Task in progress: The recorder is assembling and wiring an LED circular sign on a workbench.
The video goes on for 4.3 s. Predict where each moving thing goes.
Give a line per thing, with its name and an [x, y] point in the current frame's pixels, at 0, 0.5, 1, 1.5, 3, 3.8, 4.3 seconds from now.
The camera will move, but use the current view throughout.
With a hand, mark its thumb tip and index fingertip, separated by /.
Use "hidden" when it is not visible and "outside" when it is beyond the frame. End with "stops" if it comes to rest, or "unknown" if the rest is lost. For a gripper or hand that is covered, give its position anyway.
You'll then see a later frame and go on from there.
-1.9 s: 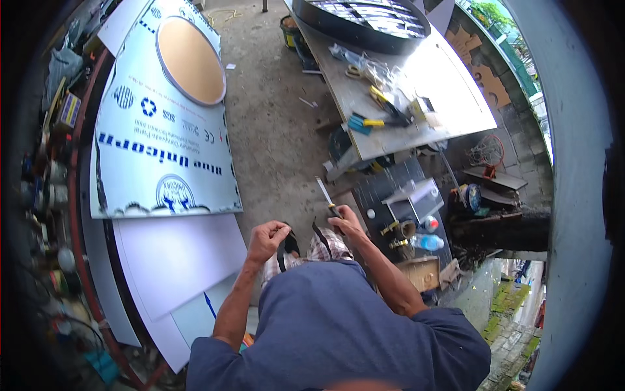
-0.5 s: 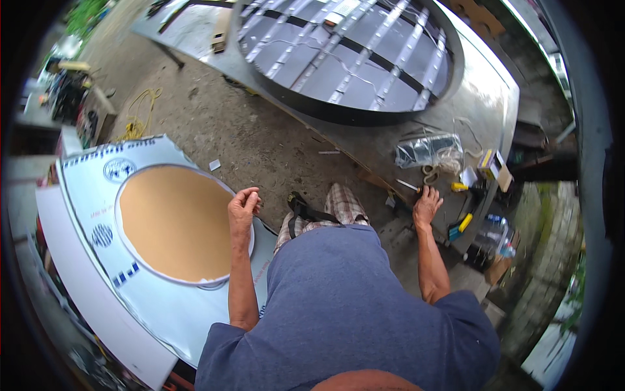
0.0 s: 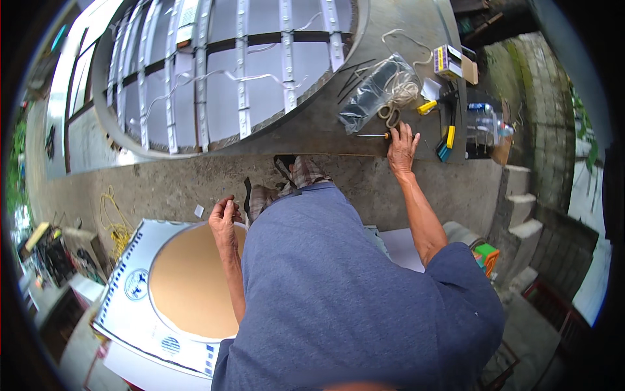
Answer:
left hand: [230, 200]/[231, 195] [226, 167]/[230, 171] [274, 181]/[276, 176] [391, 200]/[389, 199] [419, 302]/[415, 298] [406, 313]/[403, 309] [406, 311]/[403, 307]
right hand: [395, 141]/[393, 128] [397, 158]/[406, 150] [362, 234]/[360, 226] [412, 251]/[410, 246] outside outside outside

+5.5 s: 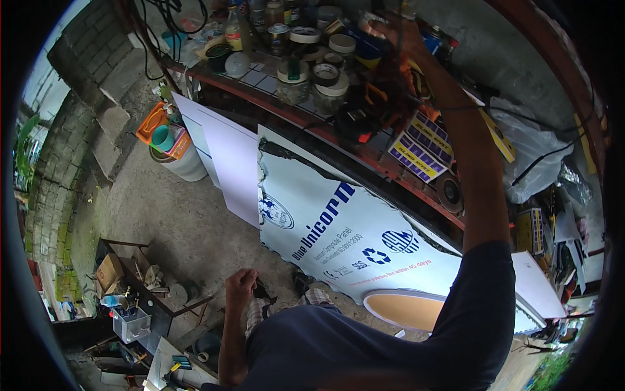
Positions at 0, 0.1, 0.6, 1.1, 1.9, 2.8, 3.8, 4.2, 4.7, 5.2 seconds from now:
wire stripper with yellow and black handles: hidden hidden hidden hidden hidden [341, 207] [269, 264] [240, 315] [266, 376] [252, 353]
left hand: [253, 272]/[257, 274] [248, 276]/[252, 277] [247, 279]/[251, 280] [248, 284]/[251, 284] [264, 255]/[268, 258] [323, 195]/[356, 187] [275, 261]/[298, 262] [233, 311]/[253, 293] [247, 376]/[258, 359] [244, 351]/[255, 338]
right hand: [371, 27]/[372, 15] [366, 34]/[365, 19] [378, 13]/[383, 13] [377, 17]/[394, 24] [425, 92]/[436, 84] [382, 218]/[375, 204] [448, 96]/[441, 81] [291, 297]/[281, 289] [272, 378]/[271, 373] [302, 328]/[297, 320]

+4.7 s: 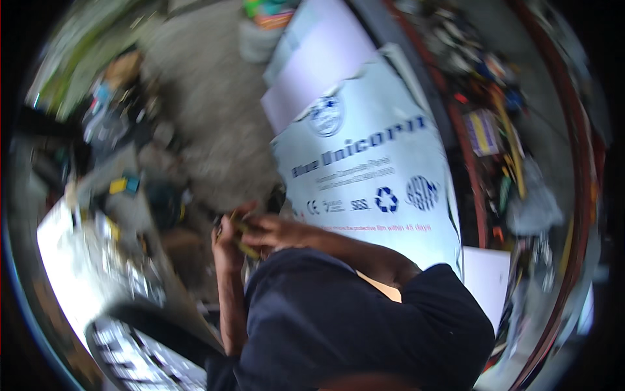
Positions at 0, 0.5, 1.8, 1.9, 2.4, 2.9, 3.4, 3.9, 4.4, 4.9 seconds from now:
wire stripper with yellow and black handles: [237, 231] [242, 195] [209, 184] [210, 188] [217, 205] [228, 227] [207, 298] [188, 300] [165, 305] [167, 310]
roll of black electrical tape: hidden hidden hidden hidden hidden [278, 200] [202, 269] [170, 290] stops
left hand: [221, 214]/[244, 206] [239, 186]/[256, 184] [220, 178]/[215, 184] [220, 189]/[217, 195] [227, 174]/[223, 183] [229, 224]/[235, 227] [207, 296]/[206, 298] [189, 302]/[185, 304] [167, 312]/[163, 304] [166, 317]/[162, 314]
right hand: [244, 236]/[240, 235] [328, 194]/[326, 185] [489, 50]/[487, 42] [485, 48]/[484, 44] [458, 63]/[459, 58] [275, 198]/[275, 199] [210, 265]/[205, 265] [174, 284]/[168, 289] [169, 307]/[176, 307] [181, 307]/[165, 303]

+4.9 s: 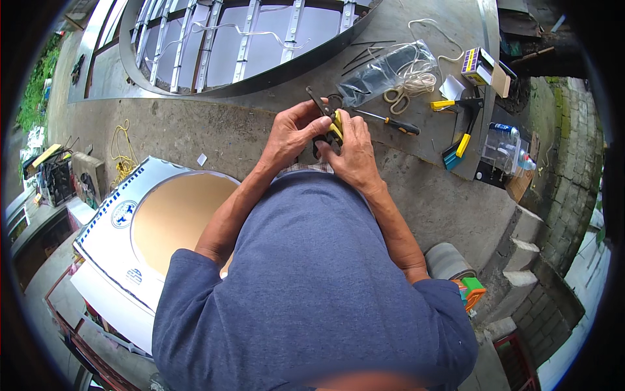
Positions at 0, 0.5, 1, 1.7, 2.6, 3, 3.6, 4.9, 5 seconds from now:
wire stripper with yellow and black handles: [330, 119] [322, 118] [315, 120] [275, 132] [334, 112] hidden hidden hidden hidden
left hand: [327, 120]/[329, 103] [312, 118]/[321, 102] [299, 117]/[304, 108] [193, 122]/[201, 123] [133, 79]/[133, 74] [146, 60]/[145, 50] [156, 62]/[158, 61] stops
right hand: [322, 143]/[337, 116] [319, 138]/[314, 144] [302, 137]/[306, 138] [266, 149]/[275, 122] [326, 108]/[353, 101] [317, 103]/[341, 97] [292, 92]/[307, 90] [271, 101]/[285, 84] [271, 102]/[286, 86]

